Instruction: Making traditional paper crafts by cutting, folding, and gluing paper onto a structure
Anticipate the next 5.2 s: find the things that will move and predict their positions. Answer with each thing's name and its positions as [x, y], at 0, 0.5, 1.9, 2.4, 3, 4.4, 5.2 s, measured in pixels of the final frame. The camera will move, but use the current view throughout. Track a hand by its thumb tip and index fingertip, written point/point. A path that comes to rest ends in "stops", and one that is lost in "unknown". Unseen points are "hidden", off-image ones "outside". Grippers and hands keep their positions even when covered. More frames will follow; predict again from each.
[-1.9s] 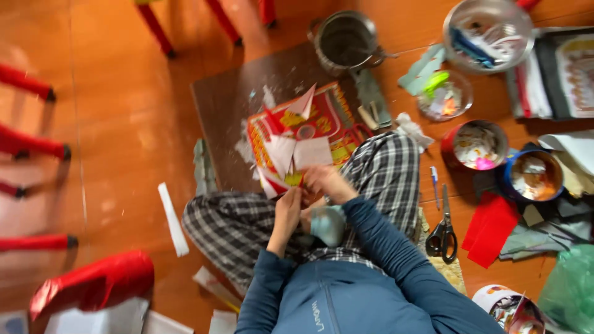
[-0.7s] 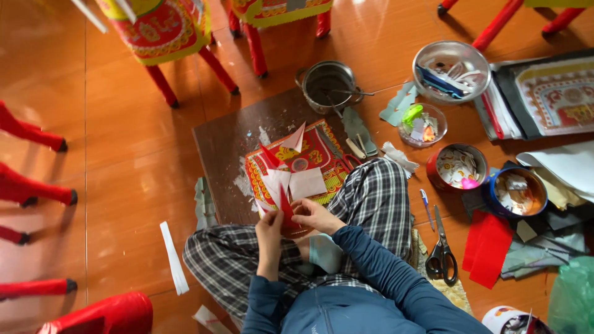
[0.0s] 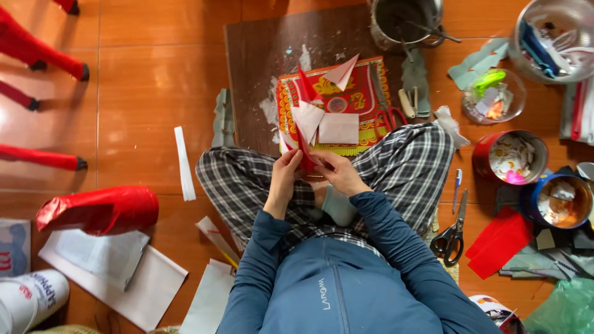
red folded paper cone: [296, 144] [296, 144] [296, 144] [303, 133] [312, 146] [312, 156] [304, 154]
red folded paper cone: [304, 156] [305, 149] [322, 67] stops
left hand: [300, 152]/[301, 150] [302, 155]/[304, 153] [281, 125]/[278, 121] [288, 147]/[286, 139] [301, 136]/[301, 132] [302, 147]/[305, 145] [294, 144]/[295, 145]
right hand: [312, 168]/[310, 155] [314, 166]/[317, 164] [315, 136]/[313, 134] [308, 139]/[309, 129] [319, 154]/[317, 142] [315, 154]/[316, 161] [313, 156]/[315, 165]

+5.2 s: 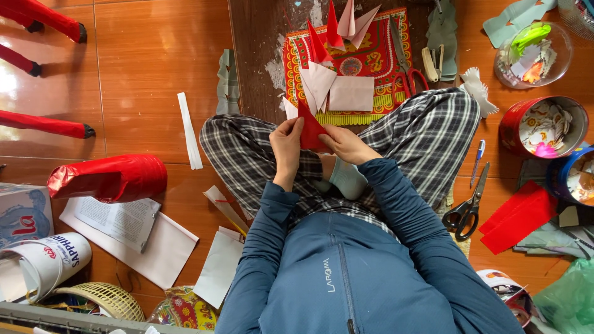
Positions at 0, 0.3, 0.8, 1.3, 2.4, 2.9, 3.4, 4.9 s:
red folded paper cone: [311, 130] [310, 131] [327, 152] [330, 155] [312, 138] [314, 155] [320, 151] [339, 134]
left hand: [301, 119]/[302, 120] [299, 118]/[301, 118] [322, 133]/[324, 133] [325, 136]/[327, 136] [306, 140]/[309, 129] [309, 160]/[317, 141] [327, 142]/[326, 151] [327, 148]/[328, 148]
right hand: [321, 133]/[323, 141] [319, 134]/[322, 142] [324, 122]/[328, 121] [337, 114]/[340, 116] [333, 131]/[332, 125] [337, 135]/[331, 138] [323, 131]/[323, 129] [349, 102]/[351, 107]

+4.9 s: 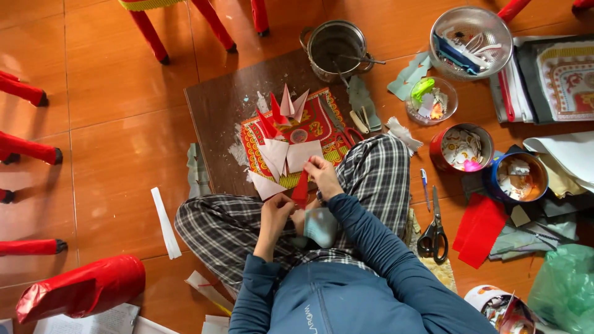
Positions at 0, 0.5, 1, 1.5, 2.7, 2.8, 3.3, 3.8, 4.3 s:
red folded paper cone: [301, 189] [274, 190] [276, 197] [273, 193] [282, 179] [282, 179] [285, 177] [277, 171] [258, 122]
red folded paper cone: hidden hidden hidden hidden hidden hidden hidden [305, 164] [287, 95]
left hand: [293, 204]/[295, 204] [267, 185]/[260, 176] [266, 177]/[263, 171] [265, 173]/[264, 174] [278, 184]/[276, 181] [278, 183]/[276, 181] [280, 186]/[277, 182] [269, 180]/[267, 178] [251, 137]/[246, 133]
right hand: [303, 162]/[306, 166] [278, 207]/[273, 183] [285, 214]/[277, 192] [353, 143]/[350, 121] [291, 188]/[293, 187] [288, 187]/[291, 178] [288, 193]/[295, 192] [303, 167]/[307, 175] [291, 117]/[297, 110]

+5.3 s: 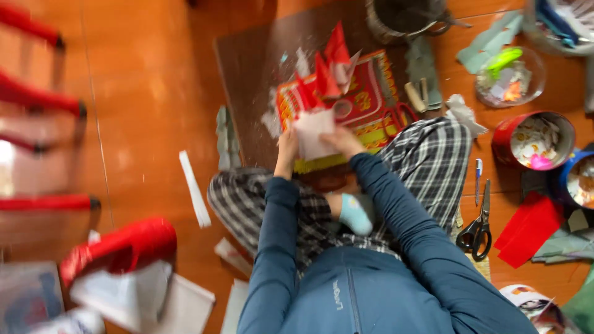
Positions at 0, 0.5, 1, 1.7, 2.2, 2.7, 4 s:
red folded paper cone: [305, 96] [305, 96] [305, 96] [305, 96] [305, 96] [305, 96] [349, 131]
stack of pale square papers: [316, 134] [314, 134] [317, 134] [535, 173] hidden hidden hidden
left hand: [293, 125]/[299, 129] [299, 119]/[306, 123] [302, 113]/[306, 120] [341, 126]/[343, 125] [346, 146]/[346, 141] [312, 139]/[309, 134] [346, 136]/[341, 132]
right hand: [319, 137]/[323, 133] [306, 136]/[320, 120] [302, 136]/[312, 123] [527, 166]/[525, 154] [551, 304]/[582, 320] [575, 256]/[592, 272] [353, 132]/[356, 129]

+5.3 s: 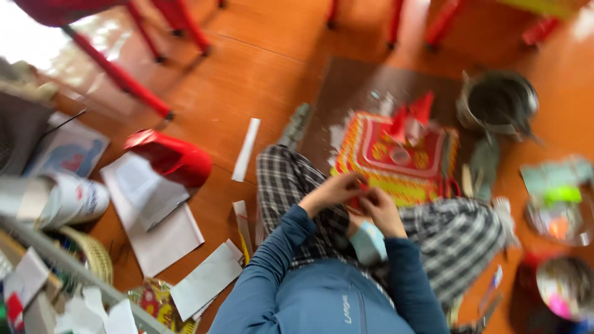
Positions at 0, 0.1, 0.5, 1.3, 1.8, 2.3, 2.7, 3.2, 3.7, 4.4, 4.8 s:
red folded paper cone: [358, 190] [363, 189] [389, 180] [375, 172] [381, 168] [390, 172] [400, 178] [390, 180] [391, 170] [393, 157] [393, 157]
red folded paper cone: [400, 123] [400, 123] [400, 123] [400, 123] [400, 123] [400, 123] [400, 123] [400, 123] [404, 131] [385, 175] [389, 175]
cream stapler: [468, 181] [468, 181] [468, 181] [477, 187] [442, 181] [394, 190] [389, 190] [397, 186] [416, 175] hidden hidden
left hand: [363, 196]/[366, 185] [365, 194]/[371, 184] [378, 192]/[378, 194] [363, 178]/[365, 183] [371, 174]/[370, 179] [376, 176]/[376, 176] [383, 179]/[384, 178] [379, 176]/[379, 177] [401, 141]/[391, 143] [379, 172]/[386, 168] [385, 180]/[381, 176]
right hand: [360, 200]/[361, 197] [362, 201]/[364, 198] [381, 189]/[392, 182] [467, 184]/[488, 178] [437, 176]/[439, 173] [388, 186]/[393, 183] [385, 184]/[388, 187] [398, 180]/[401, 180] [413, 172]/[412, 171] [383, 179]/[388, 165] [390, 179]/[391, 177]

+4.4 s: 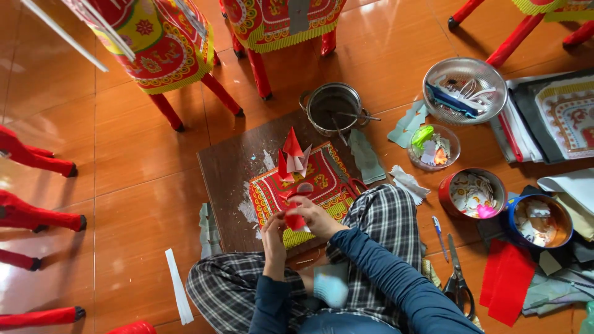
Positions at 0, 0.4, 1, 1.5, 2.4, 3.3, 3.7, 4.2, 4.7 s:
red folded paper cone: [294, 218] [297, 216] [300, 217] [299, 232] [293, 237] [296, 217] [290, 215] [302, 226] [309, 222]
cream stapler: hidden hidden [322, 239] [322, 248] hidden hidden [311, 236] [301, 239] [305, 235]
left hand: [283, 223]/[287, 214] [293, 225]/[288, 224] [289, 225]/[289, 225] [294, 228]/[293, 228] [294, 234]/[290, 226] [291, 232]/[293, 233] [284, 232]/[285, 233] [287, 234]/[286, 231] [299, 241]/[299, 223]
right hand: [292, 224]/[286, 212] [297, 220]/[297, 218] [311, 213]/[311, 213] [301, 228]/[302, 225] [295, 243]/[295, 238] [294, 231]/[295, 217] [308, 213]/[299, 213] [297, 243]/[298, 233] [300, 237]/[303, 232]

